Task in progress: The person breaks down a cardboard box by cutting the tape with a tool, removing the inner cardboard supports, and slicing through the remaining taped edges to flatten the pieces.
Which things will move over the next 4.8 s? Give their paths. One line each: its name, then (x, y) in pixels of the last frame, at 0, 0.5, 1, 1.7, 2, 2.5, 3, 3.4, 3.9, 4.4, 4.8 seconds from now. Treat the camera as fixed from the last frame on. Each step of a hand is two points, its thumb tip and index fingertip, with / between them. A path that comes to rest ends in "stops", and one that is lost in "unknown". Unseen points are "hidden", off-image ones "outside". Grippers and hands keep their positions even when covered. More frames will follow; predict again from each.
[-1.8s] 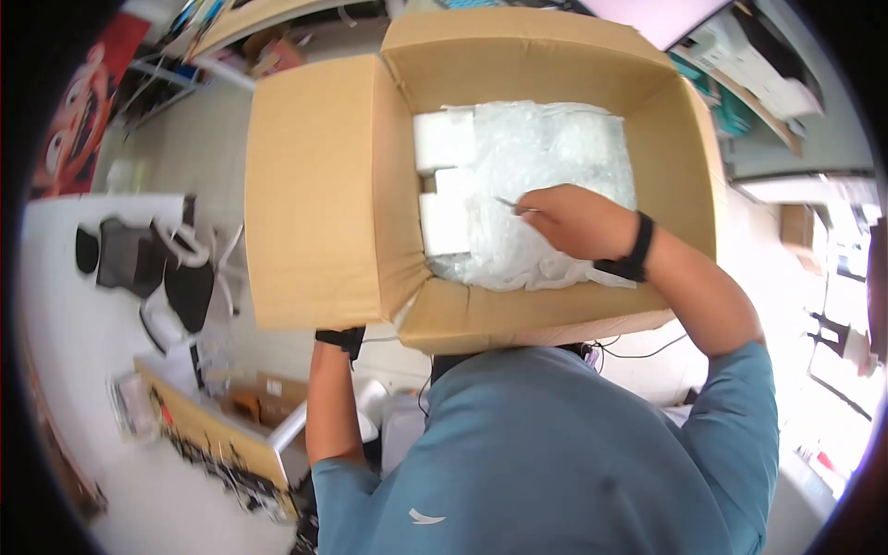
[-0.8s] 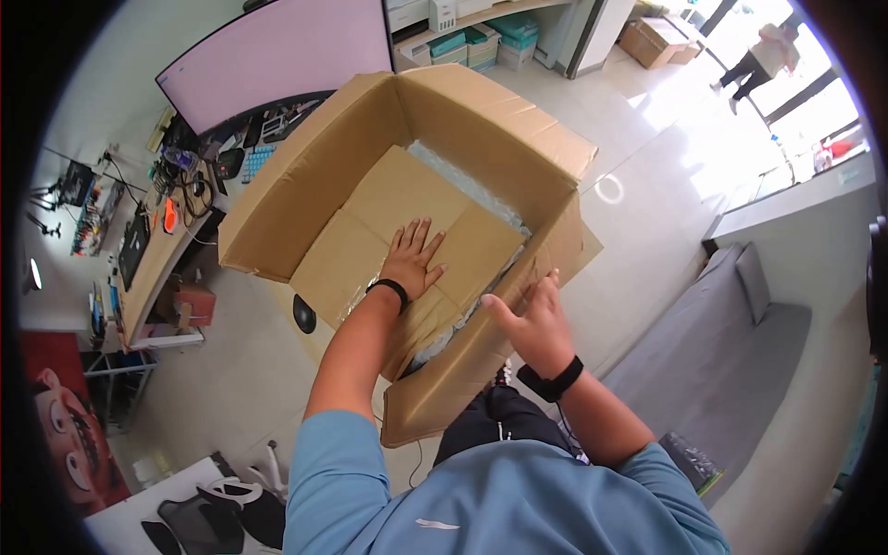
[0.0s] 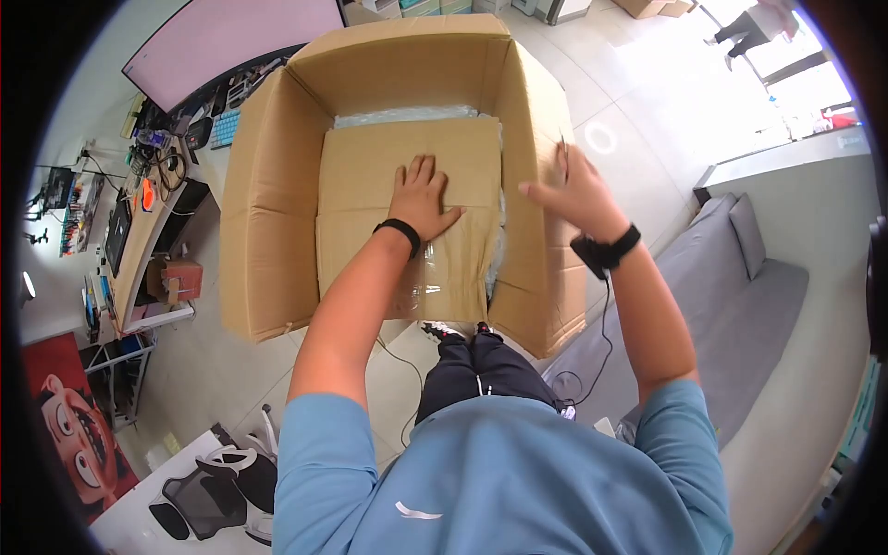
large brown cardboard box: (409, 187) (420, 180) (412, 175) (407, 186) (407, 175) (394, 171) (398, 176) (395, 173) (406, 178) stops
small metal cutting tool: (565, 153) (564, 268) (603, 286) (354, 137) (284, 85) (282, 82) (283, 86) (283, 83) (292, 94) (288, 90) (294, 96)
left hand: (460, 208)/(448, 170) (476, 201)/(472, 160) (477, 194)/(474, 151) (452, 200)/(459, 158) (457, 196)/(463, 156) (449, 189)/(454, 149) (452, 190)/(455, 153) (448, 192)/(451, 151) (460, 193)/(460, 155) stops
right hand: (529, 186)/(562, 164) (547, 301)/(567, 252) (583, 301)/(608, 264) (359, 151)/(358, 164) (288, 88)/(293, 94) (288, 102)/(291, 97) (292, 108)/(295, 104) (288, 103)/(292, 101) (301, 116)/(303, 109) stops

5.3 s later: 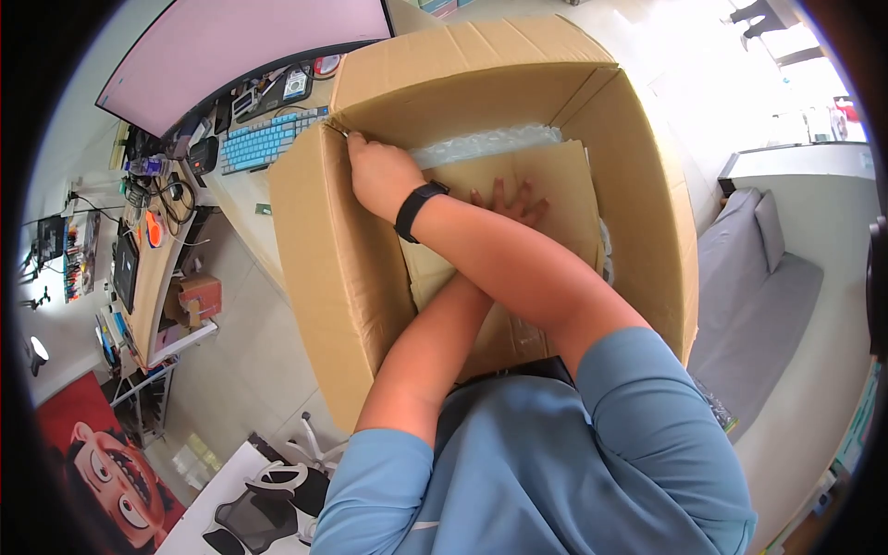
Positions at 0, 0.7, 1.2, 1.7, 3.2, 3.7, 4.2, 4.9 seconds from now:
large brown cardboard box: (486, 215) (499, 210) (520, 224) (520, 227) (507, 208) stops
small metal cutting tool: (343, 133) (457, 138) (560, 142) (548, 135) (584, 110) (755, 34) (602, 105) (606, 93)
right hand: (365, 162)/(361, 149) (468, 154)/(463, 150) (564, 141)/(554, 140) (551, 134)/(542, 128) (586, 105)/(579, 105) (764, 48)/(744, 30) (604, 114)/(592, 108) (604, 95)/(597, 94)

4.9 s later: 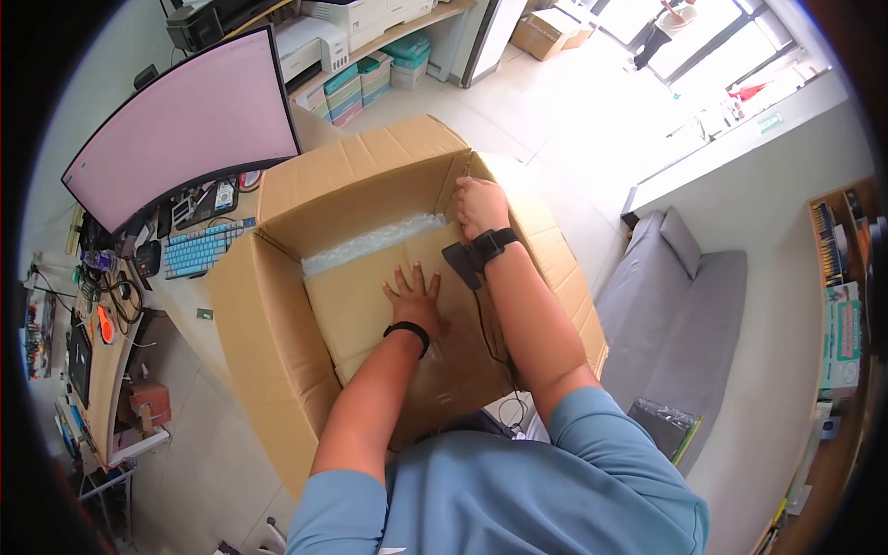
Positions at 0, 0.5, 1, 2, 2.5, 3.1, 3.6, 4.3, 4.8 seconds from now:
large brown cardboard box: (408, 294) (401, 296) (400, 299) (402, 294) (400, 302) (397, 306) (395, 310) stops
small metal cutting tool: (465, 176) (495, 102) (477, 172) (465, 178) (467, 180) (463, 176) (461, 171) (459, 194) (461, 196)
right hand: (463, 179)/(457, 179) (496, 114)/(485, 125) (469, 174)/(466, 173) (456, 199)/(461, 194) (468, 195)/(472, 180) (464, 198)/(466, 189) (461, 188)/(465, 184) (454, 213)/(458, 205) (461, 209)/(464, 193)

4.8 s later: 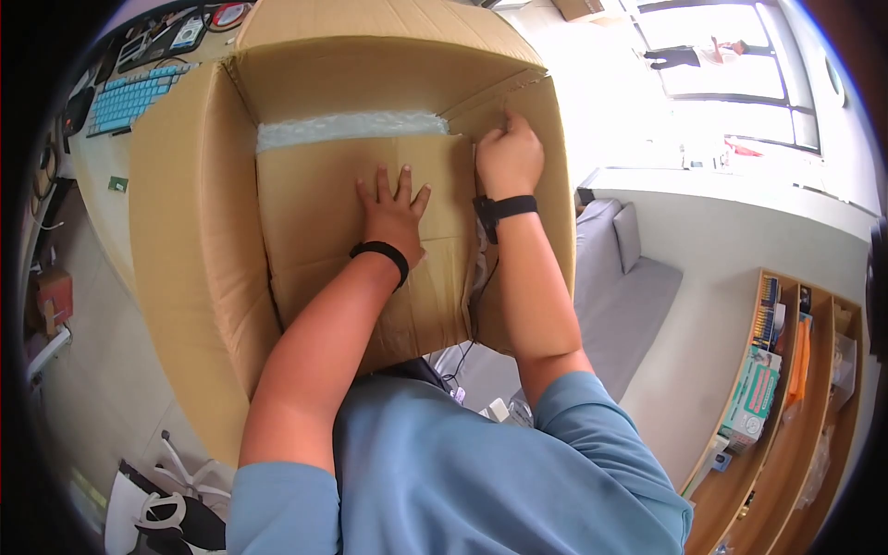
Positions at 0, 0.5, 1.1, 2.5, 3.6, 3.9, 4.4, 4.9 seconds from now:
small metal cutting tool: (506, 114) (501, 102) (489, 103) (484, 117) (464, 117) (444, 120) (251, 71) (238, 72)
right hand: (502, 127)/(508, 112) (496, 115)/(501, 105) (478, 116)/(480, 112) (476, 126)/(481, 119) (457, 130)/(467, 120) (436, 141)/(436, 130) (274, 116)/(269, 90) (262, 125)/(259, 89)

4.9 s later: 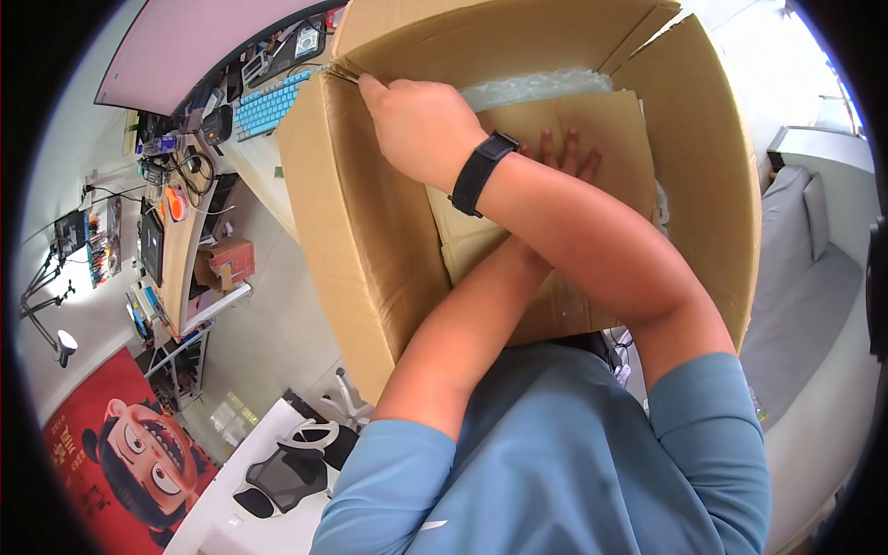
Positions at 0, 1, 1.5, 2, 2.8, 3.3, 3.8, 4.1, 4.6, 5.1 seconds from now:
small metal cutting tool: (347, 76) (361, 85) (362, 85) (369, 89) (365, 88) (372, 92) (383, 97) (386, 97) (387, 98) (400, 106)
right hand: (390, 115)/(377, 84) (399, 127)/(389, 97) (400, 129)/(389, 91) (400, 130)/(387, 95) (398, 125)/(386, 90) (404, 128)/(392, 95) (408, 128)/(397, 97) (414, 133)/(404, 104) (410, 127)/(406, 101) (422, 134)/(415, 111)

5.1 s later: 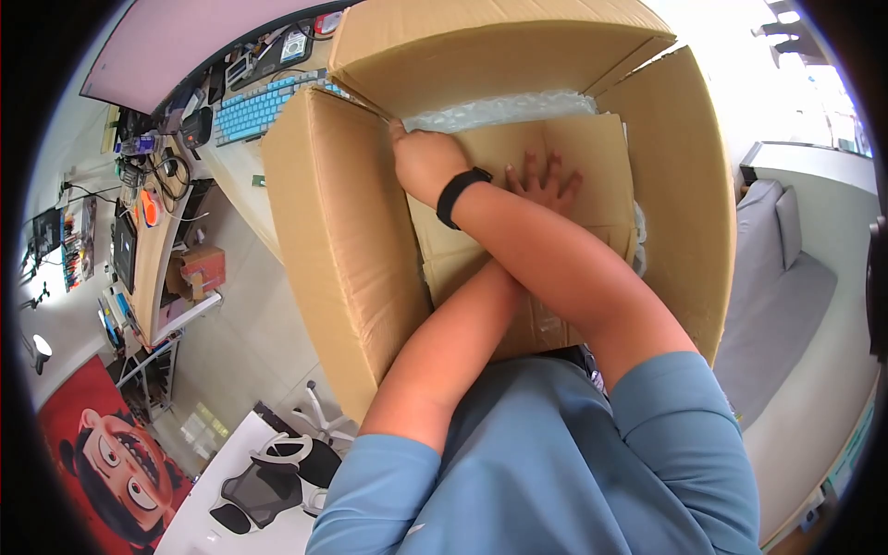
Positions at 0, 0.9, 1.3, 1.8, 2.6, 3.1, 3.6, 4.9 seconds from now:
large brown cardboard box: (504, 193) (503, 195) hidden hidden (526, 190) (535, 194) (539, 188) (541, 202)
small metal cutting tool: (388, 121) (393, 123) (392, 124) (403, 130) (433, 120) (460, 117) (411, 124) (605, 105)
right hand: (410, 150)/(402, 126) (413, 151)/(407, 130) (407, 147)/(403, 125) (408, 138)/(413, 146) (443, 122)/(439, 121) (471, 124)/(465, 121) (427, 134)/(419, 134) (607, 112)/(598, 108)

